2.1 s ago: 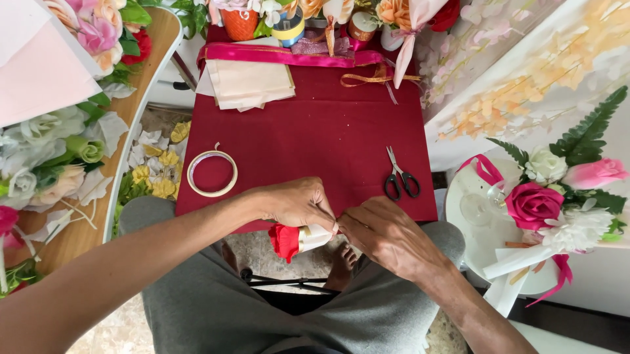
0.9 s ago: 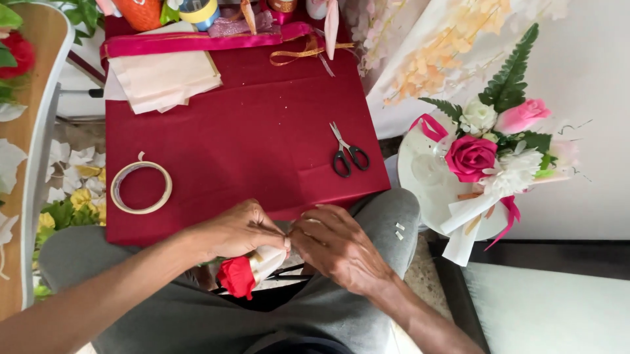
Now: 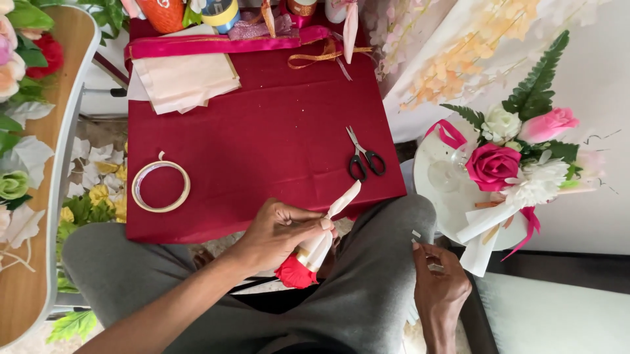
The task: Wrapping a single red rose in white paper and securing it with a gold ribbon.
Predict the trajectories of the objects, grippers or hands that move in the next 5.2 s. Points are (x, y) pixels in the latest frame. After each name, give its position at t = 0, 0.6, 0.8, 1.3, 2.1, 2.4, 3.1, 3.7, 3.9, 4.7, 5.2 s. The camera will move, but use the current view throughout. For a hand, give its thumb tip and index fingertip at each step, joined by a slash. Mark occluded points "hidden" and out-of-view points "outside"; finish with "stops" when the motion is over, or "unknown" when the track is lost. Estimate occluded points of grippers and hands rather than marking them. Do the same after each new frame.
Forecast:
red rose wrapped in white paper: (311, 254) (324, 260) (327, 264) (326, 263) (324, 260) (323, 259) (322, 252) (320, 255) (320, 257) (311, 292) (313, 286)
small piece of tape: (414, 242) (374, 254) (344, 238) (340, 231) hidden hidden hidden hidden hidden hidden hidden
left hand: (330, 226)/(338, 224) (343, 235)/(347, 224) (346, 238)/(351, 226) (343, 235)/(350, 227) (346, 229)/(344, 248) (344, 234)/(348, 234) (339, 226)/(349, 222) (337, 232)/(349, 227) (335, 236)/(350, 226) (335, 252)/(335, 273) (327, 248)/(341, 261)
right hand: (418, 247)/(419, 249) (376, 262)/(374, 258) (349, 241)/(348, 243) (345, 231)/(343, 239) (342, 226)/(344, 234) (341, 227)/(345, 231) (342, 222)/(344, 226) (346, 229)/(341, 228) (346, 232)/(337, 224) (342, 255)/(337, 245) (338, 246)/(336, 241)

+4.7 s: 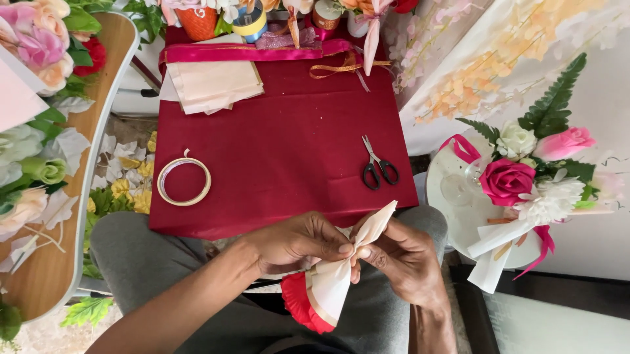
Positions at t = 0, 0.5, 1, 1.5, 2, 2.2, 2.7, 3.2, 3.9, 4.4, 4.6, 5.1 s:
red rose wrapped in white paper: (327, 287) (328, 282) (325, 268) (306, 263) (293, 262) (284, 244) (288, 197) (299, 177) (302, 177) (299, 178) (299, 179) (287, 168)
left hand: (351, 251)/(350, 271) (344, 246)/(356, 260) (340, 233)/(355, 234) (334, 230)/(341, 241) (326, 253)/(322, 253) (317, 244)/(295, 240) (349, 173)/(339, 170) (317, 208)/(295, 155) (310, 186)/(320, 183) (311, 186)/(318, 185) (314, 188)/(321, 181) (307, 190)/(311, 184)
right hand: (358, 253)/(353, 244) (354, 245)/(352, 241) (352, 234)/(348, 232) (342, 239)/(340, 223) (352, 262)/(350, 244) (345, 262)/(344, 242) (322, 238)/(328, 220) (321, 219)/(329, 212) (297, 229)/(312, 228) (295, 230)/(311, 222) (296, 229)/(307, 230) (300, 229)/(311, 209)

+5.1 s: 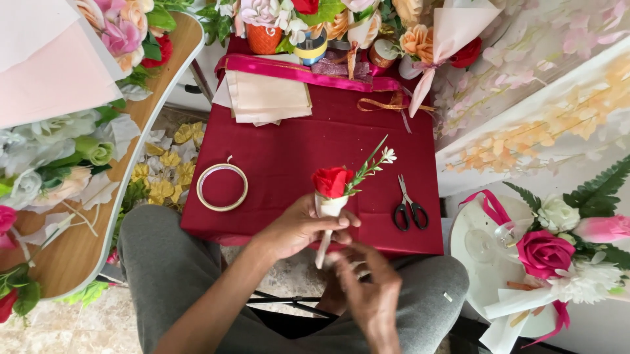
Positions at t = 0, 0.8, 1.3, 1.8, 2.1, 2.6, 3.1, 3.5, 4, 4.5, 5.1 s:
red rose wrapped in white paper: (331, 199) (331, 219) (329, 226) (325, 199) (332, 177) (329, 182) (325, 181) (328, 180) (322, 168) (325, 168) (321, 164)
left hand: (347, 224)/(351, 218) (335, 208)/(337, 228) (335, 218)/(332, 239) (329, 197)/(338, 214) (343, 175)/(328, 193) (335, 170)/(333, 195) (330, 179)/(307, 195) (326, 183)/(321, 200) (321, 187)/(334, 165) (334, 194)/(312, 147) (328, 195)/(306, 149)
right hand: (333, 261)/(345, 242) (351, 236)/(354, 220) (350, 234)/(348, 225) (334, 223)/(332, 217) (344, 202)/(337, 201) (345, 194)/(338, 197) (337, 208)/(332, 212) (342, 210)/(336, 206) (368, 206)/(364, 176) (342, 224)/(341, 194) (318, 191)/(327, 178)

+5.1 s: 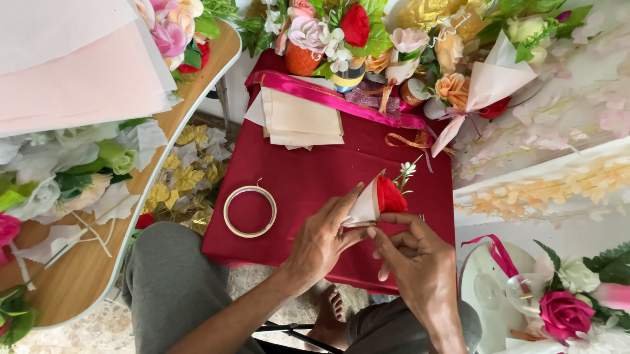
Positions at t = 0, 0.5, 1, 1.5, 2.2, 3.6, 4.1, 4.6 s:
red rose wrapped in white paper: (371, 205) (370, 205) (364, 207) (364, 210) stops
left hand: (370, 234)/(358, 187) (367, 233)/(356, 191) (364, 231)/(347, 208) (361, 235)/(349, 204) (349, 220)/(347, 209) (360, 227)/(348, 206) (362, 232)/(347, 206) (366, 231)/(346, 215)
right hand: (371, 234)/(377, 221) (373, 229)/(375, 224) (369, 238)/(365, 229) (363, 241)/(358, 232) (355, 247)/(352, 226) (342, 255)/(338, 229) (342, 258)/(337, 238) (348, 261)/(345, 235)

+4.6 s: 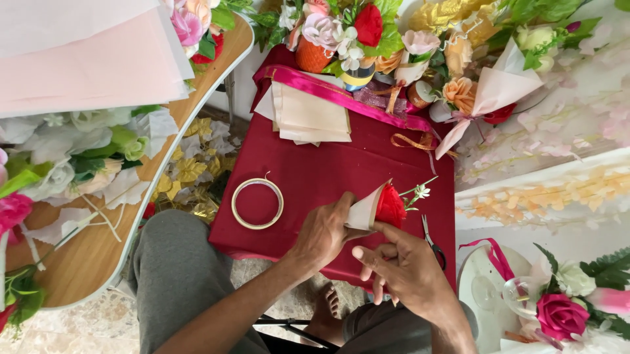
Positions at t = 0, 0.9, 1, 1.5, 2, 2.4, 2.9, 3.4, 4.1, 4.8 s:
red rose wrapped in white paper: (370, 209) (360, 200) (359, 200) (361, 200) (366, 207) (368, 208) (391, 204) (377, 190) (375, 189) (370, 192)
left hand: (372, 227)/(353, 211) (359, 202)/(359, 218) (360, 205)/(360, 212) (367, 212)/(373, 212) (388, 238)/(385, 197) (385, 241)/(383, 210) (378, 227)/(379, 219) (372, 218)/(376, 211) (378, 226)/(375, 215) (377, 225)/(374, 217)
right hand: (356, 254)/(353, 229) (388, 232)/(397, 209) (377, 236)/(392, 206) (344, 255)/(341, 250) (354, 245)/(350, 248) (357, 241)/(353, 242) (365, 230)/(365, 222) (364, 227)/(365, 221) (376, 242)/(374, 229) (368, 243)/(373, 227)

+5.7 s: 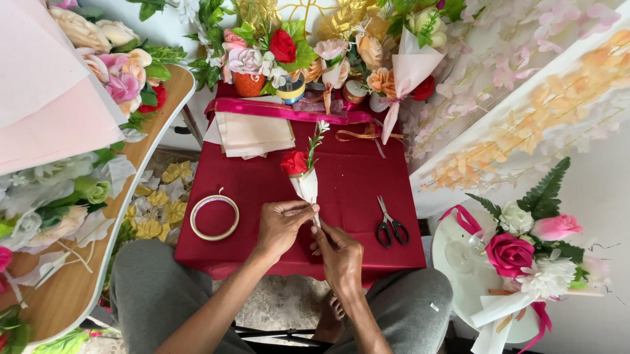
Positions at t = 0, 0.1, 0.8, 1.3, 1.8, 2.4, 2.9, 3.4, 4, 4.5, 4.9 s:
red rose wrapped in white paper: (302, 181) (302, 179) (305, 181) (305, 174) (292, 152) (287, 152) (286, 153) (284, 153) (289, 155) stops
thin gold ribbon: (363, 136) (363, 136) (363, 136) (363, 136) (363, 136) (352, 134) (354, 123) (335, 142) (327, 152) stops
bouquet wrapped in pale pink paper: (411, 68) (411, 68) (411, 68) (411, 68) (411, 68) (411, 68) (411, 68) (411, 68) (397, 78) (404, 69) (409, 65)
left hand: (318, 209)/(315, 204) (318, 209)/(315, 204) (321, 217)/(315, 209) (318, 202)/(316, 199) (303, 180)/(303, 178) (296, 179)/(297, 175) (295, 180)/(297, 176) (294, 183)/(296, 175) (298, 182)/(300, 177) stops
right hand: (314, 233)/(316, 219) (315, 230)/(315, 220) (316, 233)/(311, 229) (317, 226)/(312, 218) (365, 144)/(366, 135) (355, 135)/(358, 134) (353, 131)/(352, 128) (346, 138)/(345, 135) (369, 113)/(376, 121) (373, 107)/(379, 114) (370, 118)/(373, 126)

